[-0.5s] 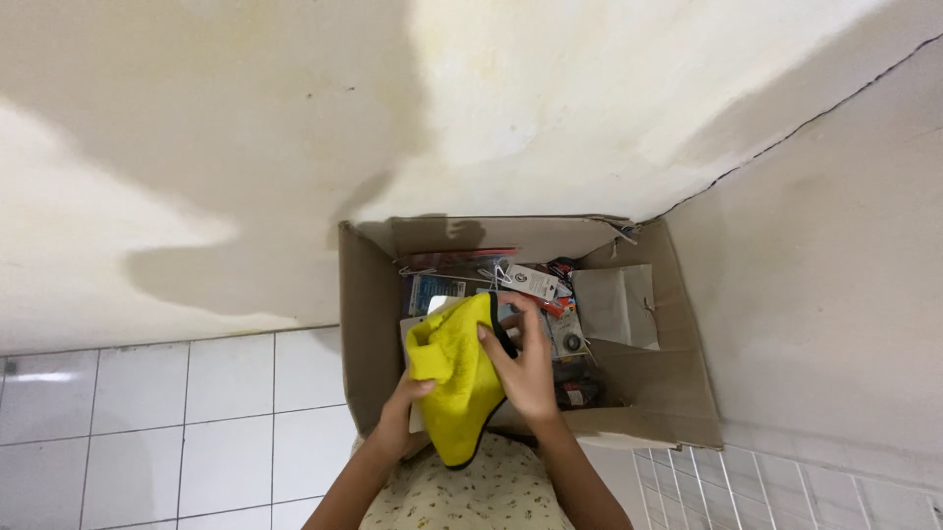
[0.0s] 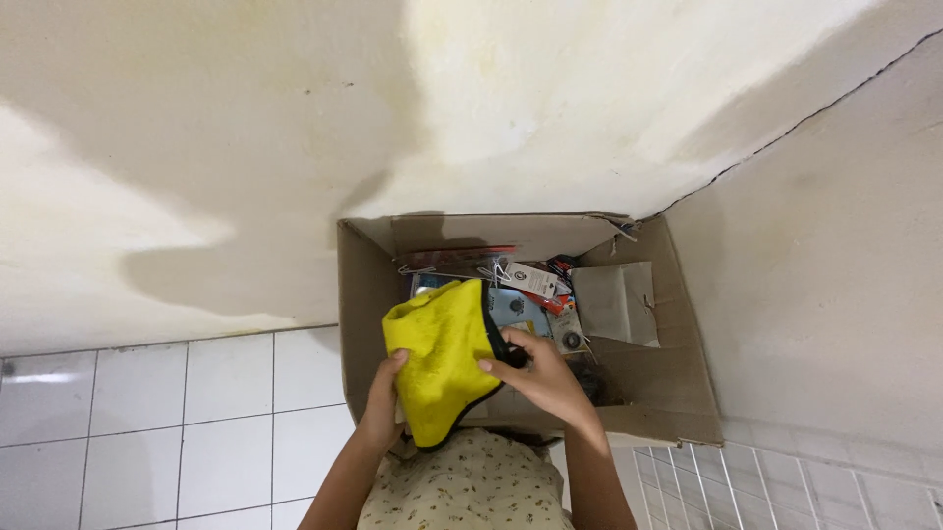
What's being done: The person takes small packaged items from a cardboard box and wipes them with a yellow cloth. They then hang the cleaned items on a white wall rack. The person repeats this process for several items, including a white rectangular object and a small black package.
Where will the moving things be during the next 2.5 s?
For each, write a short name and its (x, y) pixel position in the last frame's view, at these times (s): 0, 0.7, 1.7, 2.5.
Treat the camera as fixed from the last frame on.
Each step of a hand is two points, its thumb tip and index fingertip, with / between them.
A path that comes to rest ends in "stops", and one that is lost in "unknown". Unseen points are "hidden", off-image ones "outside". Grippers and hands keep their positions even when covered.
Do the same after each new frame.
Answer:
yellow cloth with black trim: (441, 358) (451, 340) (455, 318) (442, 331)
left hand: (401, 352)/(429, 348) (419, 352)/(446, 335) (408, 345)/(429, 318) (392, 343)/(410, 308)
right hand: (484, 366)/(496, 344) (432, 384)/(465, 342) (446, 339)/(446, 303) (443, 343)/(436, 319)

